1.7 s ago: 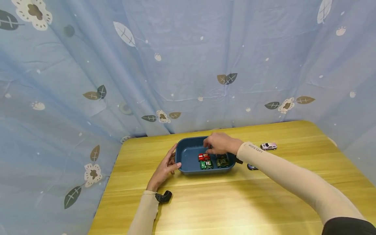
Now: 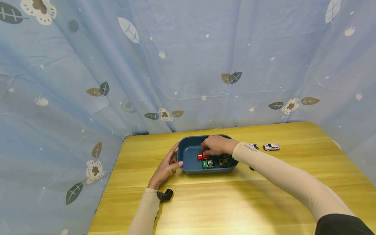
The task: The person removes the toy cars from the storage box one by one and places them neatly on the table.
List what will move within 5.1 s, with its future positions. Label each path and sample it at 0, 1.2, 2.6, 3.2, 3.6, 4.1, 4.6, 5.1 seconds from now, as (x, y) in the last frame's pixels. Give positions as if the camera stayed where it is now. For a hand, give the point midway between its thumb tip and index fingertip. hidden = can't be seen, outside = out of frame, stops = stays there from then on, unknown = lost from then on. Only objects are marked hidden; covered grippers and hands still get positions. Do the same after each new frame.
red toy car: (203, 157) (205, 153) (275, 143) (280, 154) (276, 155) (275, 154) (276, 155) (279, 156)
right hand: (201, 155) (205, 153) (277, 145) (281, 154) (277, 154) (276, 155) (277, 156) (272, 152)

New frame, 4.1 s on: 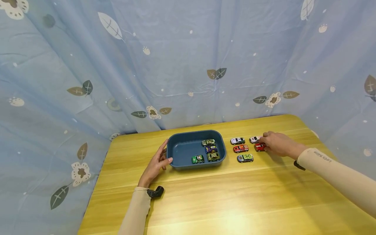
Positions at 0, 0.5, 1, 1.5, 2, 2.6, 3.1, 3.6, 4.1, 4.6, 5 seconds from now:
bright green toy car: (198, 159) (198, 159) (198, 159) (198, 159) (198, 159) (198, 159) (196, 160) (196, 160) (196, 160) (195, 153) (208, 133)
right hand: (262, 148) (262, 148) (257, 145) (226, 140) (199, 149) (195, 157) (194, 160) (194, 162) (195, 162) (193, 154) (206, 136)

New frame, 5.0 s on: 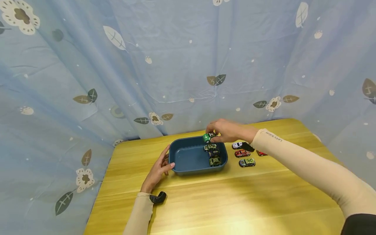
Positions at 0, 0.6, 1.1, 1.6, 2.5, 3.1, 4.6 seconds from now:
bright green toy car: (209, 137) (254, 137) (270, 154) (269, 159) (268, 160) stops
right hand: (207, 140) (252, 140) (267, 156) (267, 159) (266, 162) (249, 153) (210, 147)

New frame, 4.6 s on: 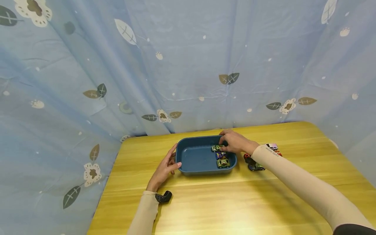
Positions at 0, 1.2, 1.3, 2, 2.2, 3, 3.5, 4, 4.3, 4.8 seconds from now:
green and black patterned toy car: (217, 148) (219, 141) (222, 138) (269, 122) (277, 125) (292, 146) (290, 147) (294, 148) stops
right hand: (218, 148) (220, 140) (223, 137) (271, 121) (279, 125) (293, 144) (292, 146) (282, 136) (251, 135) (216, 153)

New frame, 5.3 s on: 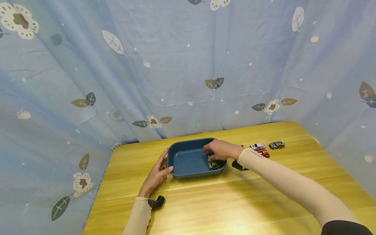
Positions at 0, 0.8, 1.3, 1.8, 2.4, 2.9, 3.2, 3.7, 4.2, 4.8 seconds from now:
blue and purple toy car: (212, 157) (211, 158) (211, 157) (211, 157) (206, 153) (223, 134) (248, 130) (278, 146) (282, 152) (282, 153)
right hand: (204, 157) (207, 155) (209, 155) (213, 159) (204, 153) (223, 135) (248, 132) (280, 148) (283, 153) (284, 153)

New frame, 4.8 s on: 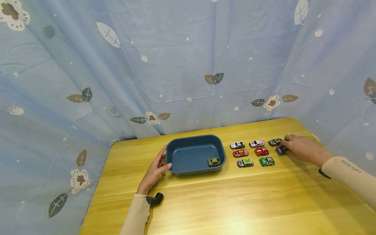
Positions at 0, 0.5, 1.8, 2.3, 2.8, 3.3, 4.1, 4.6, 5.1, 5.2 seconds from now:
olive yellow toy car: (214, 162) (214, 162) (214, 162) (214, 162) (213, 163) (214, 162) (213, 156) (216, 150) (216, 148) (217, 147)
right hand: (283, 150) (282, 150) (246, 138) (213, 150) (211, 161) (211, 164) (211, 157) (212, 152) (214, 150) (216, 149)

